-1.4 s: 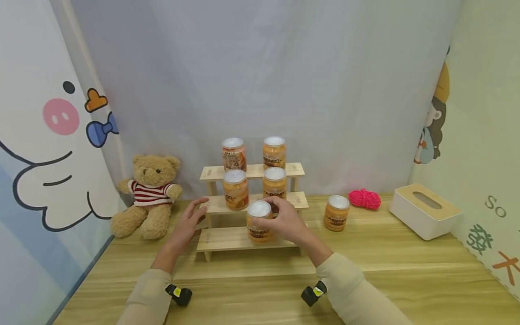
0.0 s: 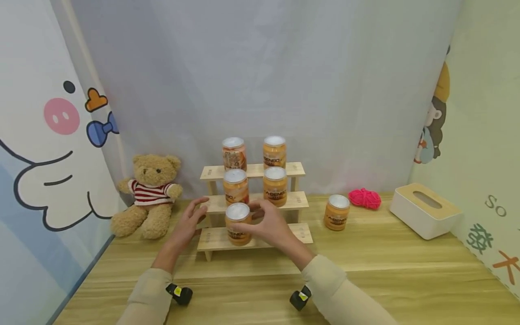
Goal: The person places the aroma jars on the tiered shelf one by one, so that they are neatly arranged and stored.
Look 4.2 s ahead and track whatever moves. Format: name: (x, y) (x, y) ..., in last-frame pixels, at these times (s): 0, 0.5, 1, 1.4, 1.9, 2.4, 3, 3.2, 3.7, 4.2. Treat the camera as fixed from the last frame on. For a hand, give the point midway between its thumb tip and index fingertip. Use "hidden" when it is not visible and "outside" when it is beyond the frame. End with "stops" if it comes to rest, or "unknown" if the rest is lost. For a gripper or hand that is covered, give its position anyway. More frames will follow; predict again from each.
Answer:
orange aroma jar with white lid: (336, 213) (336, 213) (336, 213) (336, 213) (336, 213) (337, 214) (340, 214) (337, 208) (325, 209) (305, 219)
right hand: (239, 212) (267, 211) (308, 186) (327, 188) (330, 192) (327, 199) (330, 198) (327, 194) (313, 198) (297, 208)

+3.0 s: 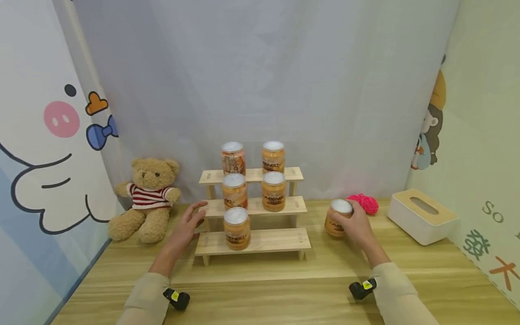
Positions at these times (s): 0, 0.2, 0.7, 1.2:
orange aroma jar with white lid: (338, 218) (335, 212) (324, 213) (304, 223)
right hand: (328, 203) (325, 199) (312, 203) (296, 213)

